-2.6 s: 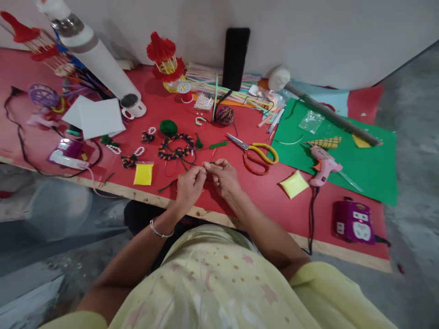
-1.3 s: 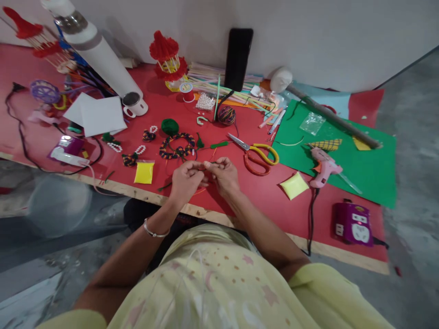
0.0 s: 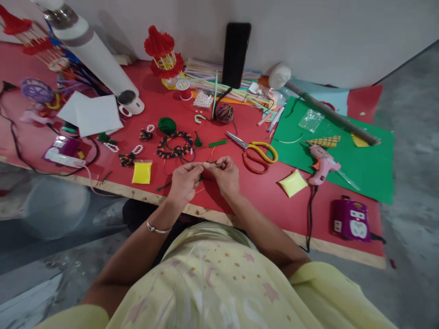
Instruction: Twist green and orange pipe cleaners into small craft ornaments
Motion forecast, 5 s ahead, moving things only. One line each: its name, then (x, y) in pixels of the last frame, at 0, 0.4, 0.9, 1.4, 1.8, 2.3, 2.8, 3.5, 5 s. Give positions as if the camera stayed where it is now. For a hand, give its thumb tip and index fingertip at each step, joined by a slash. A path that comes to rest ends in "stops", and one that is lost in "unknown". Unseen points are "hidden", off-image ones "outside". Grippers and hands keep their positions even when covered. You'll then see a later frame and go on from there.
green and orange twisted pipe cleaners: (204, 169) (201, 172) (202, 173) (201, 173) (202, 173) (202, 172) (202, 172) (203, 173) (194, 173)
left hand: (205, 166)/(204, 166) (203, 167)/(201, 167) (201, 171)/(200, 170) (203, 171)/(202, 171) (202, 172)/(203, 171) (202, 173)/(203, 171) (201, 172)/(204, 179) (202, 173)/(203, 182) (191, 169)/(192, 168)
right hand: (206, 164)/(218, 165) (204, 173)/(214, 172) (208, 161)/(207, 162) (202, 169)/(207, 161) (203, 167)/(209, 163) (204, 167)/(210, 163) (204, 167)/(210, 161) (207, 163)/(211, 159) (203, 171)/(200, 168)

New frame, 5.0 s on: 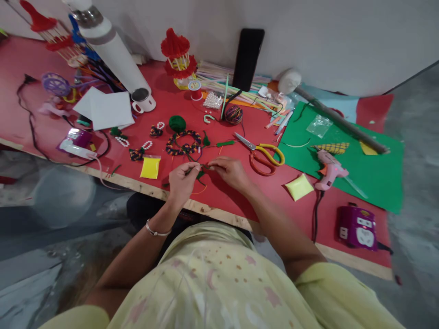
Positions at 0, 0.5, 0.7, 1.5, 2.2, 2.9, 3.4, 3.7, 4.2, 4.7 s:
left hand: (199, 166)/(200, 165) (202, 164)/(200, 164) (201, 164)/(199, 164) (203, 164)/(200, 164) (203, 164)/(203, 165) (197, 165)/(200, 165) (198, 165)/(200, 169) (197, 165)/(199, 174) stops
right hand: (211, 169)/(208, 165) (208, 169)/(208, 166) (209, 166)/(208, 164) (218, 164)/(220, 164) (211, 160)/(211, 162) (208, 162)/(210, 165) stops

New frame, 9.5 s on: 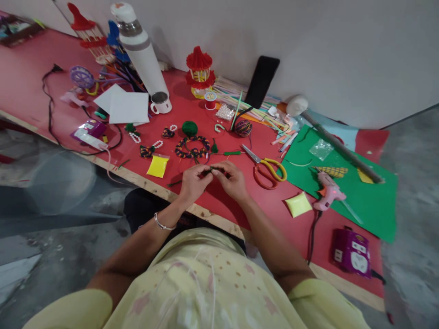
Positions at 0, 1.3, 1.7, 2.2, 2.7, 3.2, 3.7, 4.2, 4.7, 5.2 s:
green and orange twisted pipe cleaners: (212, 170) (218, 153) stops
left hand: (211, 173)/(213, 172) (218, 157)/(220, 157) (218, 159)/(219, 158) (217, 153)/(217, 154) stops
right hand: (214, 170)/(213, 168) (219, 159)/(220, 149) (219, 155)/(217, 154) (222, 153)/(220, 155) (221, 154)/(219, 154) stops

